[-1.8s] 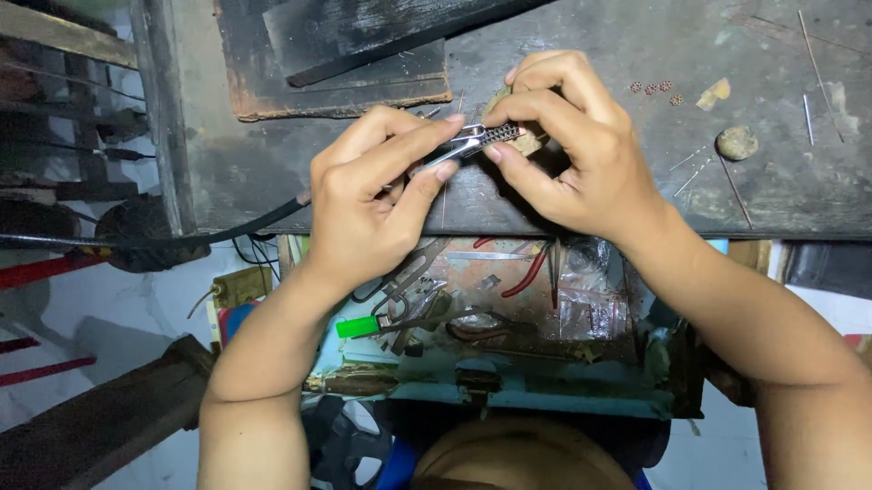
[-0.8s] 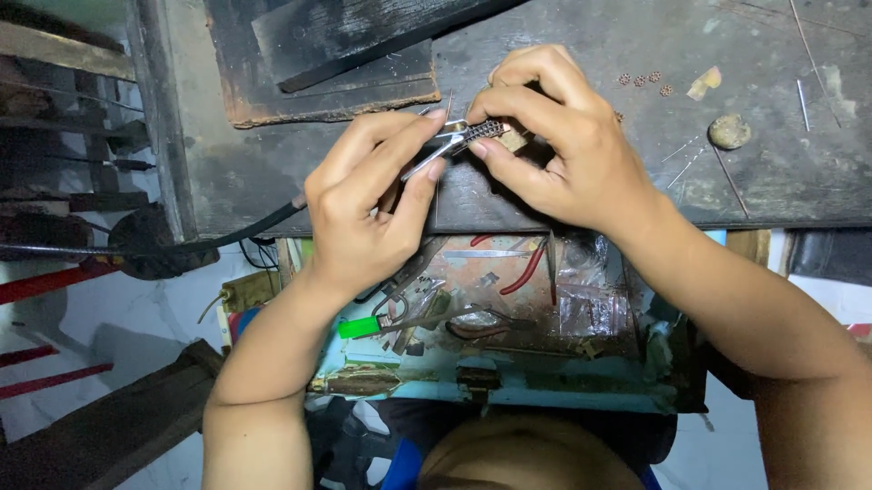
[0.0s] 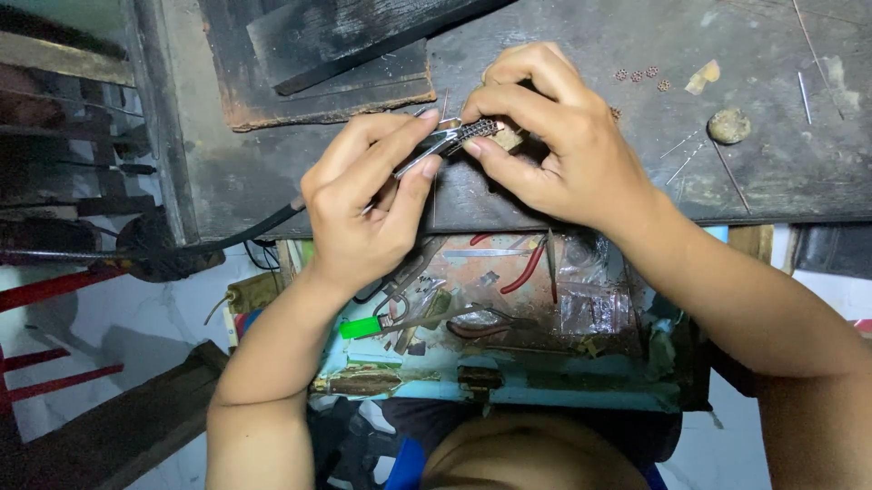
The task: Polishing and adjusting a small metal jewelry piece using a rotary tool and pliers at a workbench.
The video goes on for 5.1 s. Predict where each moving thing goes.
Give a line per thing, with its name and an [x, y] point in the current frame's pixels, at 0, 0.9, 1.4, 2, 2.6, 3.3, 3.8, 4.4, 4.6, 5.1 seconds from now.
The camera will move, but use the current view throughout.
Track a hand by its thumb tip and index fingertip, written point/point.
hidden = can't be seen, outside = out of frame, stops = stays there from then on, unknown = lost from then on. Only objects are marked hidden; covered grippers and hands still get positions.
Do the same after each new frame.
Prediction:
perforated metal jewelry piece: [478, 129] [481, 129] [481, 129] [480, 129] [472, 147] [476, 144] [477, 153] stops
silver nail clipper: [429, 146] [437, 147] [447, 143] [448, 140] [488, 233] [525, 315] stops
thin red-handled tool: hidden hidden hidden hidden hidden hidden [320, 195] [329, 202] [332, 204] [339, 209]
left hand: [428, 157]/[431, 117] [437, 156]/[444, 130] [435, 148]/[445, 126] [426, 141]/[444, 123] [467, 282]/[501, 236] [433, 152]/[452, 140] [438, 159]/[455, 149] [445, 161]/[458, 145] stops
right hand: [468, 136]/[467, 115] [472, 133]/[469, 118] [469, 135]/[469, 116] [468, 136]/[468, 116] [491, 140]/[471, 119] [463, 171]/[482, 120] [458, 179]/[483, 124] [464, 180]/[489, 130] stops

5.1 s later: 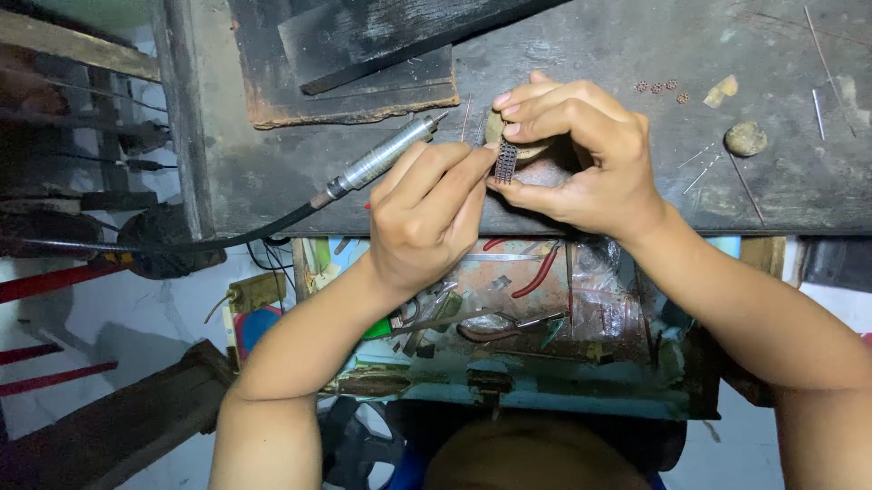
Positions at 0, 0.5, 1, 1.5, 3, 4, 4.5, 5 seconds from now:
perforated metal jewelry piece: [505, 159] [507, 158] [506, 157] [505, 158] [506, 161] [509, 159] [500, 153] [491, 147]
silver nail clipper: [541, 318] [541, 318] [541, 318] [541, 318] [541, 318] [541, 318] [498, 254] [434, 155]
thin red-handled tool: [368, 207] [366, 163] [366, 145] [361, 155] [355, 181] [381, 232] [470, 302] hidden
left hand: [478, 162]/[491, 152] [479, 155]/[488, 151] [470, 144]/[486, 148] [467, 151]/[483, 152] [467, 155]/[489, 153] [499, 247]/[509, 242] [543, 323]/[538, 333] [433, 164]/[436, 113]
right hand: [485, 179]/[516, 139] [485, 185]/[514, 137] [485, 184]/[513, 134] [483, 184]/[512, 132] [483, 182]/[517, 144] [481, 180]/[523, 140] [477, 213]/[518, 134] [501, 151]/[521, 138]

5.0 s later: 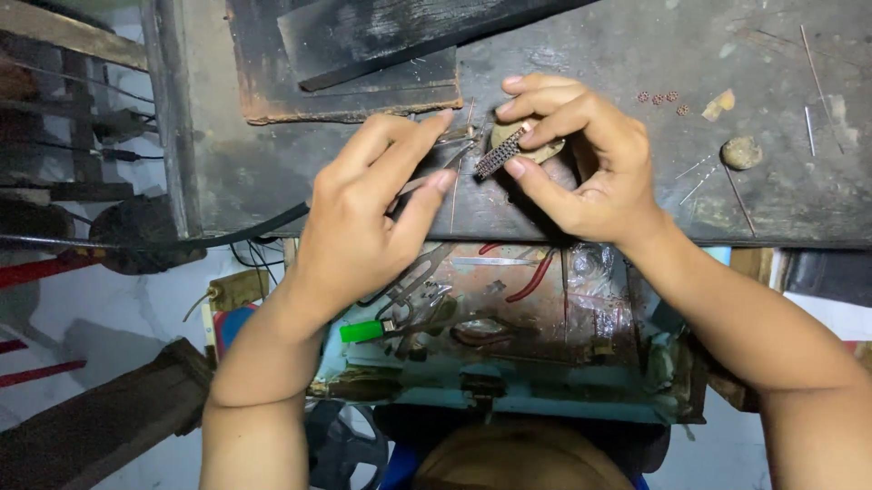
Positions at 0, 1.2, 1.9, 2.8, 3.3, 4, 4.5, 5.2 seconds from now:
silver nail clipper: [443, 161] [462, 151] [465, 149] [466, 145] [516, 237] [569, 334] stops
left hand: [443, 170]/[447, 118] [453, 169]/[457, 133] [454, 169]/[461, 132] [444, 148]/[459, 136] [539, 348]/[564, 282] [464, 152]/[491, 142] [477, 165]/[497, 150] [477, 158]/[498, 152]
right hand: [510, 158]/[532, 147] [497, 152]/[526, 130] [498, 150]/[525, 131] [498, 152]/[522, 133] [524, 149]/[517, 143] [520, 150]/[528, 142] [489, 183]/[523, 140] [487, 185]/[522, 143]

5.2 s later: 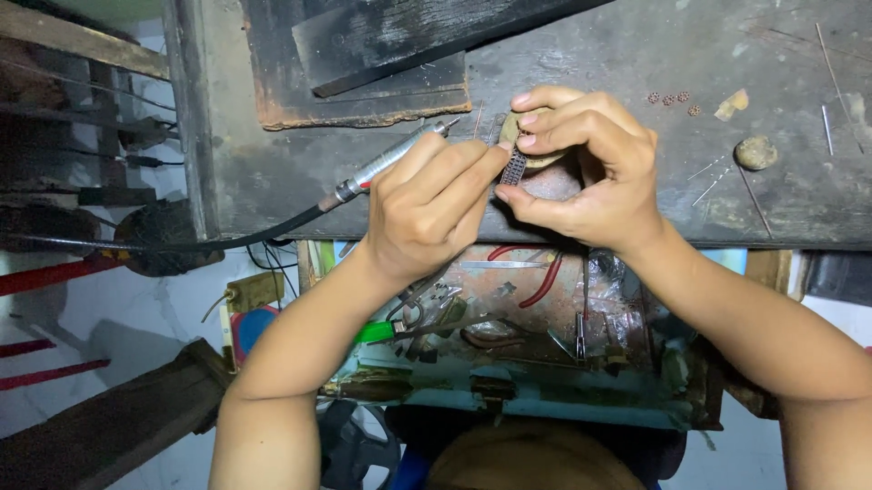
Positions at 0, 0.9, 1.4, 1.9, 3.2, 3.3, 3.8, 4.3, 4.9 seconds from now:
thin red-handled tool: [365, 185] [371, 152] [381, 127] [379, 118] [358, 189] [358, 191] [369, 193] [362, 195] [503, 307]
left hand: [483, 160]/[504, 155] [485, 155]/[501, 153] [485, 152]/[503, 147] [480, 153]/[501, 146] [484, 169]/[501, 154] [484, 169]/[501, 154] [489, 168]/[506, 157] [490, 168]/[502, 163] [567, 356]/[579, 359]
right hand: [493, 188]/[528, 146] [492, 184]/[527, 141] [494, 184]/[529, 144] [495, 186]/[532, 142] [506, 200]/[538, 148] [505, 195]/[538, 151] [503, 197]/[538, 149] [505, 196]/[539, 149] [502, 203]/[537, 147]

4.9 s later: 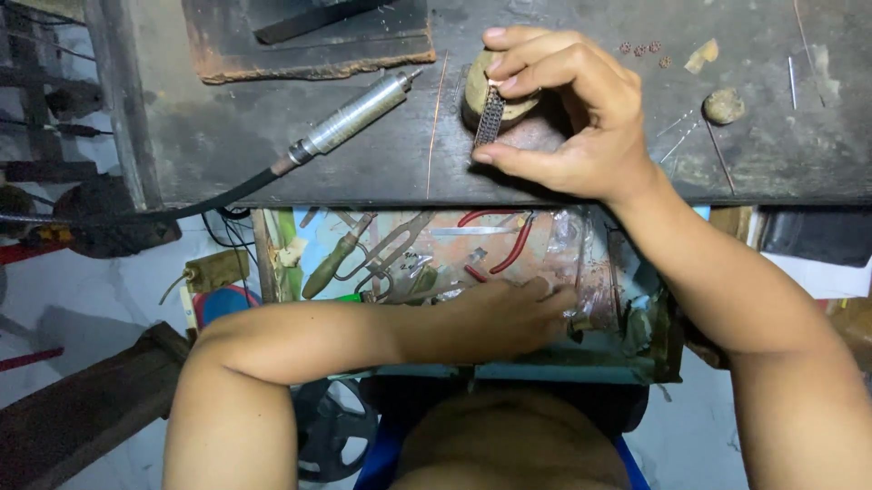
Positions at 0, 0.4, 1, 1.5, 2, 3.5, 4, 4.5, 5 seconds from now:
silver nail clipper: hidden hidden [397, 111] [443, 103] [446, 108] [443, 109] [447, 111] [452, 110] [445, 108]
thin red-handled tool: [477, 274] [458, 252] [407, 194] hidden hidden hidden hidden hidden hidden
left hand: [540, 320]/[551, 322] [511, 294]/[562, 288] [421, 123]/[448, 80] [438, 132]/[453, 72] [434, 126]/[454, 78] [427, 122]/[446, 85] [435, 124]/[452, 83] [425, 115]/[456, 85] [427, 119]/[448, 87]
right hand: [474, 159]/[510, 94] [501, 129]/[514, 95] [493, 114]/[520, 102] [489, 114]/[517, 88] [482, 119]/[517, 90] stops

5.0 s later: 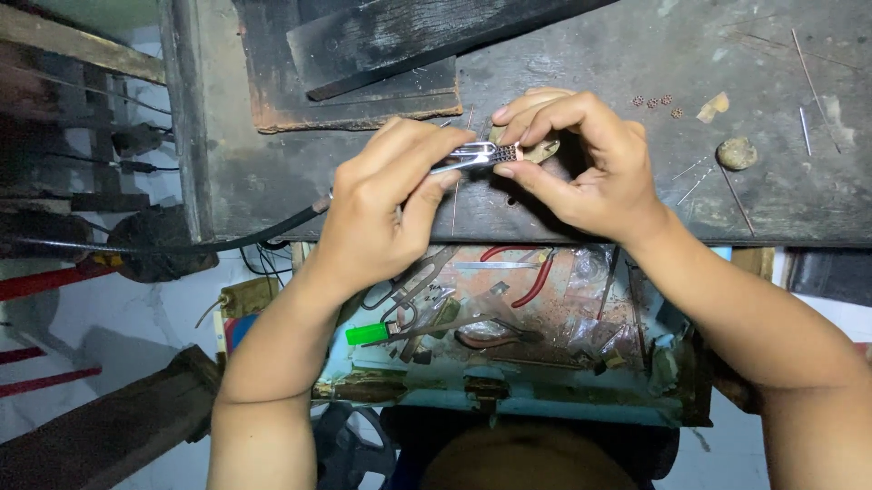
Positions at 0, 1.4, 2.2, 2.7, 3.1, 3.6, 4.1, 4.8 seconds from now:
perforated metal jewelry piece: [503, 154] [505, 153] [507, 153] [509, 152] [510, 152] [497, 159] [508, 172] [512, 169]
silver nail clipper: [466, 157] [478, 158] [478, 156] [483, 156] [484, 159] [514, 253] [523, 350] [523, 350]
left hand: [449, 167]/[468, 139] [461, 167]/[479, 139] [464, 169]/[477, 135] [468, 169]/[485, 138] [474, 179]/[484, 140] [520, 286]/[519, 241] [455, 214]/[492, 174] [469, 170]/[495, 166]
right hand: [496, 170]/[532, 143] [494, 170]/[534, 142] [497, 169]/[534, 141] [498, 165]/[535, 140] [498, 169]/[535, 140] [505, 170]/[536, 135] [503, 200]/[517, 154] [499, 193]/[522, 143]

